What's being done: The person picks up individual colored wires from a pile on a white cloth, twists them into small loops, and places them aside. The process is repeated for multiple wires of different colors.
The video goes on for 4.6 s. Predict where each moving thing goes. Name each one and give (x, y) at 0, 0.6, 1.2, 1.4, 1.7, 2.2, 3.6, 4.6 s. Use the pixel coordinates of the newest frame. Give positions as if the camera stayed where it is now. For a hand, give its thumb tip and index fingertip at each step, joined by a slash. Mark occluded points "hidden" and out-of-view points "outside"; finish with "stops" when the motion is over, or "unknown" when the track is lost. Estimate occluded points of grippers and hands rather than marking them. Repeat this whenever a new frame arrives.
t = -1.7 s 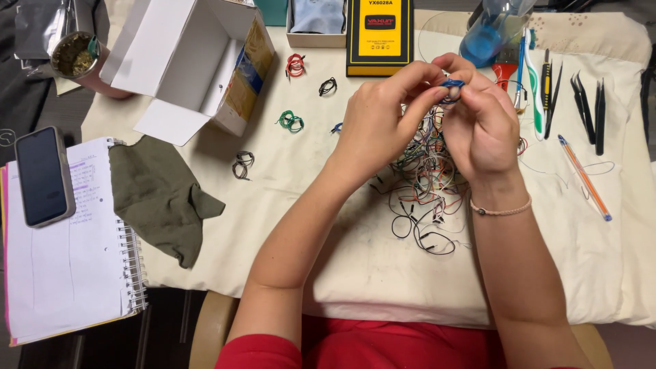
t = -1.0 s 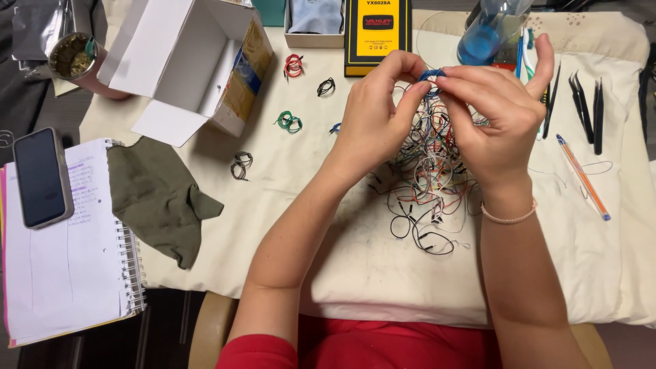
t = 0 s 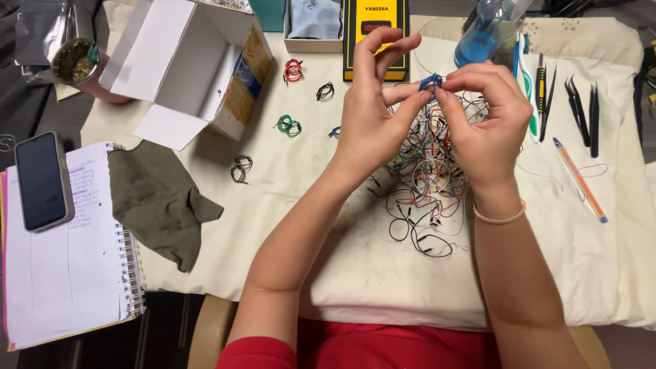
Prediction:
blue wire: (430, 83) (430, 95) (430, 106) (438, 103) (421, 91) (420, 99) (337, 127) (337, 127)
red wire: hidden hidden hidden hidden hidden hidden (453, 125) (461, 79)
left hand: (427, 90)/(398, 35) (439, 98)/(460, 66) (424, 102)/(435, 95) (430, 105)/(437, 93) (414, 88)/(417, 81) (414, 99)/(421, 87) (351, 98)/(343, 101) (432, 107)/(428, 99)
right hand: (439, 86)/(444, 85) (450, 94)/(455, 91) (459, 91)/(455, 92) (451, 79)/(451, 84) (437, 90)/(432, 81) (434, 102)/(448, 79) (456, 109)/(464, 97) (525, 64)/(524, 70)

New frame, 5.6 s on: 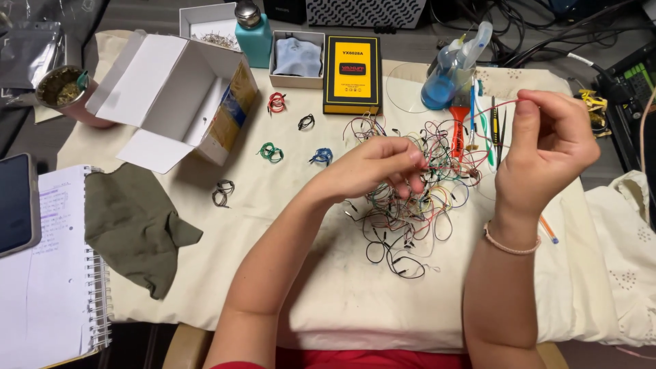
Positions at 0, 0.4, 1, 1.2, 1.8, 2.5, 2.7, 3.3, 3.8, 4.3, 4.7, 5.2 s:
red wire: (477, 115) (473, 121) (385, 137) (436, 158) (402, 124) (394, 112) (414, 150) (414, 151) (418, 140) (408, 143) (411, 144) (405, 134)
left hand: (419, 155)/(418, 174) (406, 150)/(404, 148) (393, 112)/(400, 95) (412, 153)/(426, 153) (400, 134)/(408, 134) (398, 120)/(407, 116) (410, 153)/(418, 167) (414, 164)/(423, 159) (416, 146)/(414, 129) (402, 148)/(406, 137) (403, 148)/(406, 142) (398, 134)/(400, 129)
right hand: (529, 97)/(522, 95) (542, 100)/(538, 98) (407, 182)/(395, 178) (453, 165)/(457, 161) (411, 165)/(403, 156) (406, 147)/(394, 145) (432, 138)/(429, 134) (418, 150)/(418, 145) (427, 128)/(425, 127) (423, 135)/(419, 126) (421, 132)/(417, 125) (409, 153)/(428, 113)

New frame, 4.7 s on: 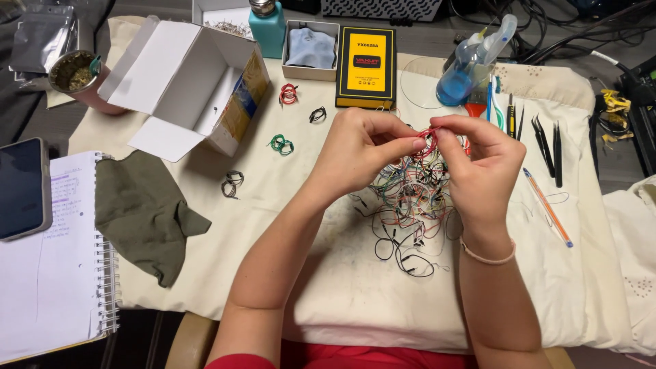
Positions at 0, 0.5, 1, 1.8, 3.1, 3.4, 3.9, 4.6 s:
red wire: (426, 140) (420, 130) (417, 126) (446, 135) (431, 128) (423, 122) (371, 140) (289, 94)
left hand: (417, 145)/(421, 138) (414, 130)/(415, 124) (414, 129)/(414, 126) (434, 138)/(437, 133) (421, 123)/(425, 116) (415, 120)/(419, 115) (359, 131)/(362, 128) (269, 108)/(282, 101)
right hand: (436, 129)/(433, 121) (424, 149)/(444, 109) (412, 138)/(417, 129) (479, 115)/(492, 112) (447, 130)/(435, 134) (429, 131)/(434, 123) (398, 155)/(395, 138) (423, 139)/(419, 119)

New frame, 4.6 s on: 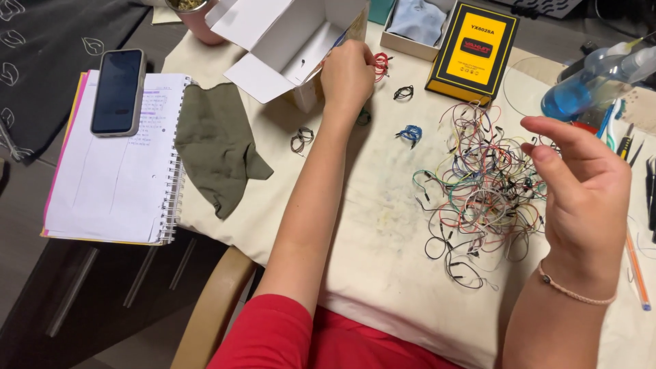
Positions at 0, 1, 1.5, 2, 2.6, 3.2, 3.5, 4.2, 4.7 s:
orange wire: hidden (545, 143) (638, 130) (604, 182) outside (540, 106) (535, 106) (538, 127) (522, 107)
tangled pile of colored wires: (482, 187) (482, 187) (504, 202) (496, 200) (518, 196) stops
left hand: (357, 73)/(371, 70) (470, 42)/(409, 97) (536, 180)/(522, 186) (551, 181)/(554, 181) (551, 147)/(497, 159) (526, 108)/(538, 123) (544, 120)/(566, 99) (528, 125)/(541, 143) (521, 95)/(540, 79)
right hand: (535, 146)/(536, 123) (549, 141)/(543, 143) outside outside outside (543, 143)/(530, 126) (523, 164)/(519, 142) (576, 147)/(624, 98) (533, 148)/(574, 113)

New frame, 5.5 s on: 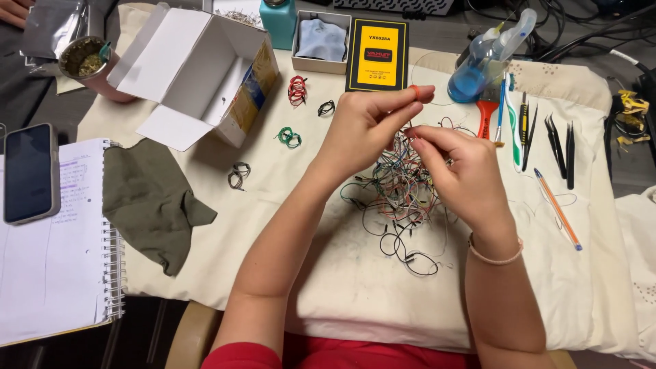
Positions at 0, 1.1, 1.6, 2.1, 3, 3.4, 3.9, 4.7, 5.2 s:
orange wire: (415, 96) (433, 166) (446, 148) (443, 141) (436, 138) (436, 130) (423, 114) (436, 113) (443, 113)
left hand: (420, 111)/(434, 95) (431, 185)/(432, 180) (437, 150)/(440, 150) (430, 141)/(439, 133) (426, 131)/(435, 125) (423, 122)/(429, 119) (414, 106)/(420, 100) (427, 108)/(431, 101) (439, 112)/(449, 106)
right hand: (417, 136)/(409, 135) (432, 170)/(430, 157) (439, 147)/(446, 143) (447, 139)/(449, 133) (452, 130)/(454, 120) (446, 137)/(438, 124) (437, 126)/(441, 120) (439, 127)/(449, 97) (453, 119)/(480, 106)

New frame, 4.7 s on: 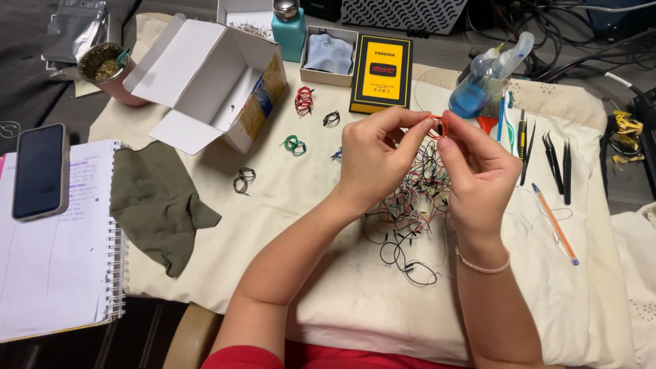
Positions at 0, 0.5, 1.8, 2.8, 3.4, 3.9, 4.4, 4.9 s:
orange wire: (437, 126) (443, 127) (422, 119) (301, 100) (305, 99) stops
purple wire: hidden hidden hidden hidden hidden (452, 129) (451, 139) (465, 129)
tangled pile of colored wires: (411, 197) (411, 197) (411, 197) (411, 197) (411, 197) (424, 174) (431, 191) (433, 187)
left hand: (428, 122)/(432, 116) (439, 126)/(449, 120) (414, 116)/(416, 104) (281, 113)/(291, 106) (331, 96)/(336, 74) (398, 127)/(406, 101) (441, 140)/(445, 122) (406, 150)/(409, 147)
right hand: (439, 140)/(449, 112) (453, 133)/(478, 121) (455, 132)/(439, 116) (450, 138)/(446, 121) (412, 158)/(401, 158) (472, 127)/(463, 114) (478, 139)/(459, 144) (541, 135)/(563, 131)

